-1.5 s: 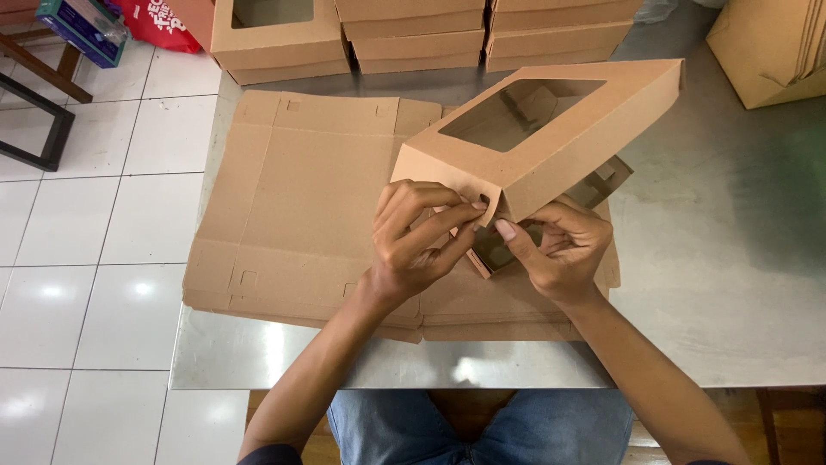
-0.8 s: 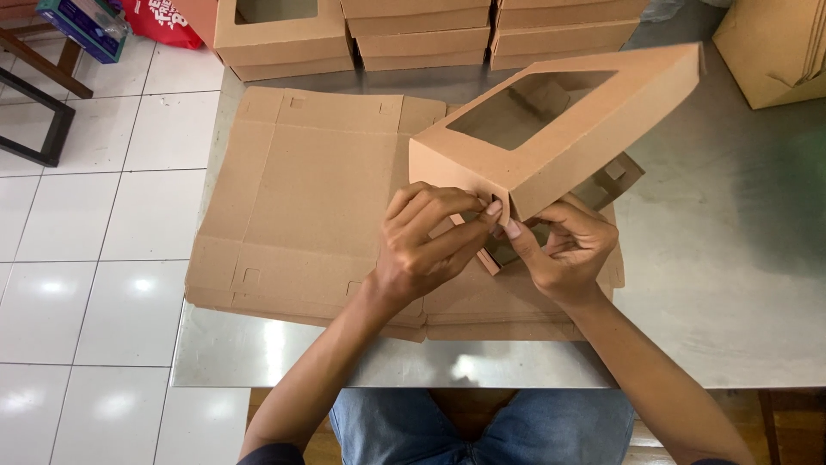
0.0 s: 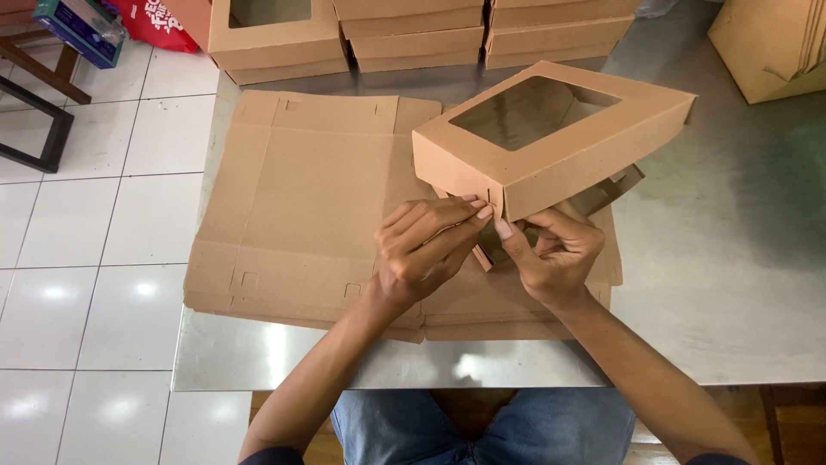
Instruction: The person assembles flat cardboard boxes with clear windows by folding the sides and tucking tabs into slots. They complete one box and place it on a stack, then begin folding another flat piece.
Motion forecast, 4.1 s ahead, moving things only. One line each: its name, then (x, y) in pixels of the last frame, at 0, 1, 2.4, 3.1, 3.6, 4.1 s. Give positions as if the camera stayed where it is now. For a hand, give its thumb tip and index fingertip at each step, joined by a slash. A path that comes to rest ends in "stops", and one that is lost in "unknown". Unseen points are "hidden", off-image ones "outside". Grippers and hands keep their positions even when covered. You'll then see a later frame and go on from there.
assembled cardboard window box: (542, 145) (540, 149) (545, 163) (409, 181) (442, 160) (450, 165)
left hand: (481, 213)/(487, 222) (474, 218)/(483, 219) (408, 182)/(411, 179) (281, 138)/(269, 136) (367, 188)/(359, 116) (372, 225)/(375, 134)
right hand: (505, 226)/(511, 219) (505, 225)/(507, 217) (451, 254)/(441, 247) (510, 213)/(511, 130) (551, 187)/(530, 133) (558, 191)/(536, 148)

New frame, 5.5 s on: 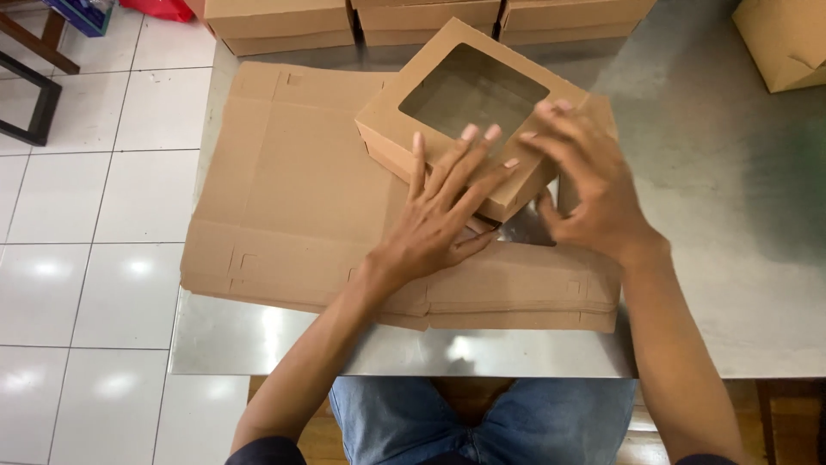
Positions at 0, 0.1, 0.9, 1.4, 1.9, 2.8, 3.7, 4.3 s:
assembled cardboard window box: (471, 114) (472, 112) (473, 105) (470, 114) (452, 92) outside outside outside
left hand: (505, 228)/(512, 164) (505, 220)/(506, 166) (472, 192)/(468, 182) (421, 144)/(359, 99) (359, 123)/(326, 87) (180, 16)/(157, 19) (259, 31)/outside (310, 67)/(266, 6)
right hand: (542, 187)/(525, 139) (522, 195)/(505, 144) (478, 221)/(475, 165) (475, 220)/(475, 175) (455, 221)/(459, 188) (284, 30)/(248, 7) (275, 47)/(251, 18) (451, 142)/(446, 111)

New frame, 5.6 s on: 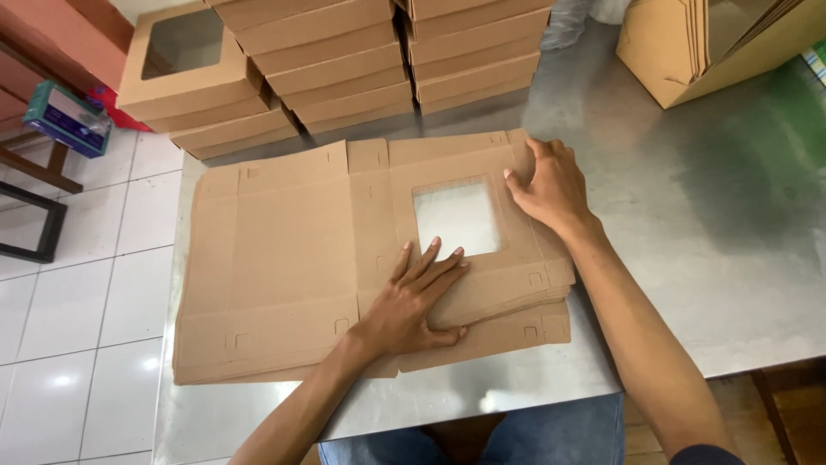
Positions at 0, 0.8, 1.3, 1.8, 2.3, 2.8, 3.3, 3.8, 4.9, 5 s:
flat cardboard box blank with window: (374, 248) (372, 244) (374, 244) (383, 239) (382, 241) (384, 234) (375, 235) (308, 191) (269, 216) (272, 229)
left hand: (460, 332)/(468, 270) (455, 328)/(451, 276) (451, 334)/(448, 275) (449, 338)/(446, 261) (447, 336)/(444, 259) (427, 348)/(413, 245) (317, 327)/(335, 301) (194, 209)/(220, 189) (253, 72)/(219, 80) (272, 97)/(238, 111)
right hand: (510, 177)/(529, 145) (552, 169)/(518, 141) (516, 172)/(512, 150) (516, 171)/(501, 159) (516, 167)/(502, 155) (516, 163)/(502, 155) (515, 180)/(504, 158) (470, 187)/(463, 164) (500, 254)/(478, 244) (501, 256)/(493, 259)

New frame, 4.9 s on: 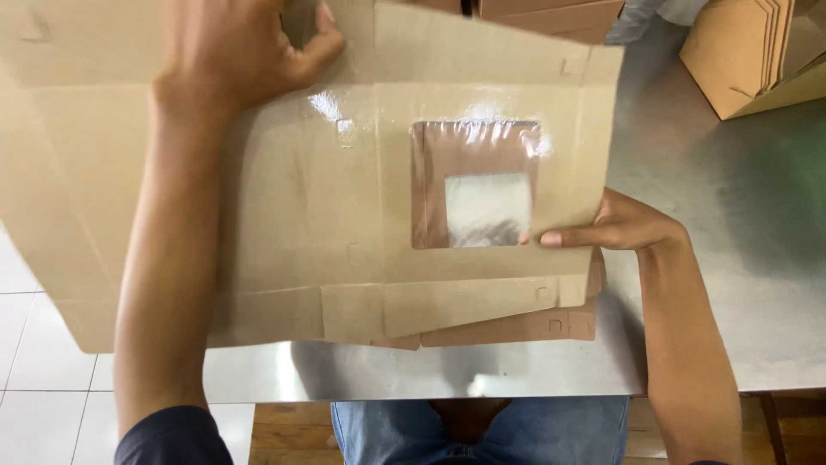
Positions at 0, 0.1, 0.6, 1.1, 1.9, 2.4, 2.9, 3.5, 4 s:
flat cardboard box blank with window: (316, 174) (315, 189) (365, 234) (365, 232) (353, 226) (348, 222) (353, 231) (363, 233) (368, 236)
left hand: (321, 26)/(288, 29) (333, 54)/(299, 64) (419, 181)/(418, 143) (515, 260)/(504, 179) (495, 252)/(486, 175) (488, 243)/(477, 168) (498, 266)/(490, 187) (513, 266)/(499, 190) (520, 274)/(509, 199)
right hand: (543, 240)/(520, 228) (541, 244)/(530, 246) (524, 205)/(526, 204) (515, 190)/(525, 145) (511, 218)/(500, 198) (516, 251)/(506, 244) (536, 199)/(536, 192) (547, 189)/(533, 195) (552, 183)/(547, 164)

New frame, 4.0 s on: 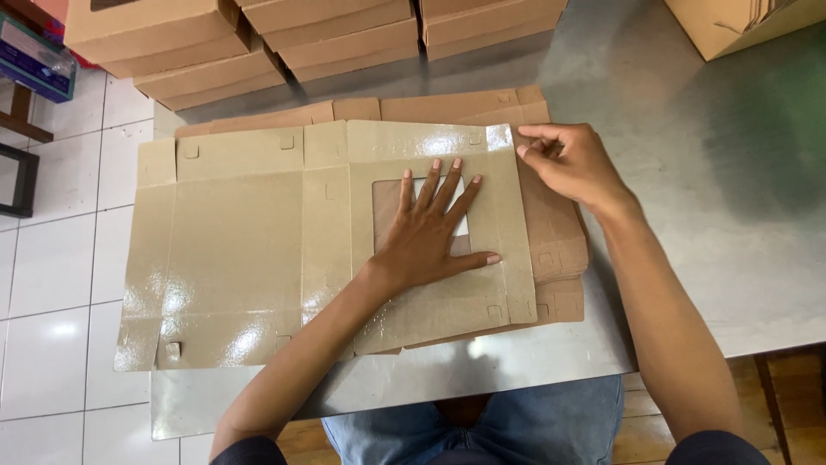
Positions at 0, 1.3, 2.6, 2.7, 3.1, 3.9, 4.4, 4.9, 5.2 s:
flat cardboard box blank with window: (329, 239) (316, 240) stops
left hand: (499, 260)/(480, 178) (493, 258)/(474, 181) (481, 281)/(465, 173) stops
right hand: (526, 154)/(519, 133) (483, 186)/(473, 144) (479, 203)/(497, 118) (480, 216)/(498, 121) (485, 264)/(484, 142) (481, 230)/(499, 119) (480, 160)/(507, 113) (480, 216)/(509, 122) (485, 265)/(490, 138)

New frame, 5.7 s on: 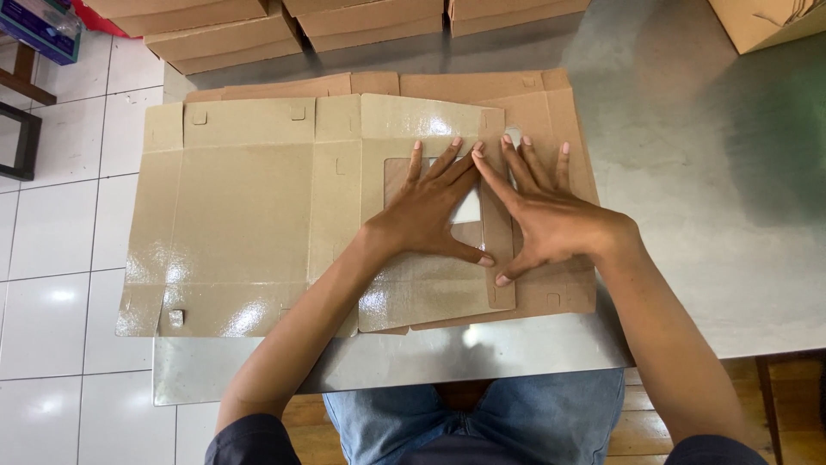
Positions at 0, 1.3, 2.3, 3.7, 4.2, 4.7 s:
flat cardboard box blank with window: (323, 213) (315, 216) (319, 218) (310, 205) (289, 162) (261, 156)
left hand: (494, 273)/(487, 162) (494, 274)/(483, 165) (498, 273)/(480, 134) (341, 287)/(359, 254) (414, 46)/(258, 30) (383, 30)/outside
right hand: (493, 298)/(477, 149) (492, 202)/(527, 114) (510, 210)/(487, 169) (508, 146)/(498, 149) (522, 159)/(552, 195) (524, 174)/(521, 180)

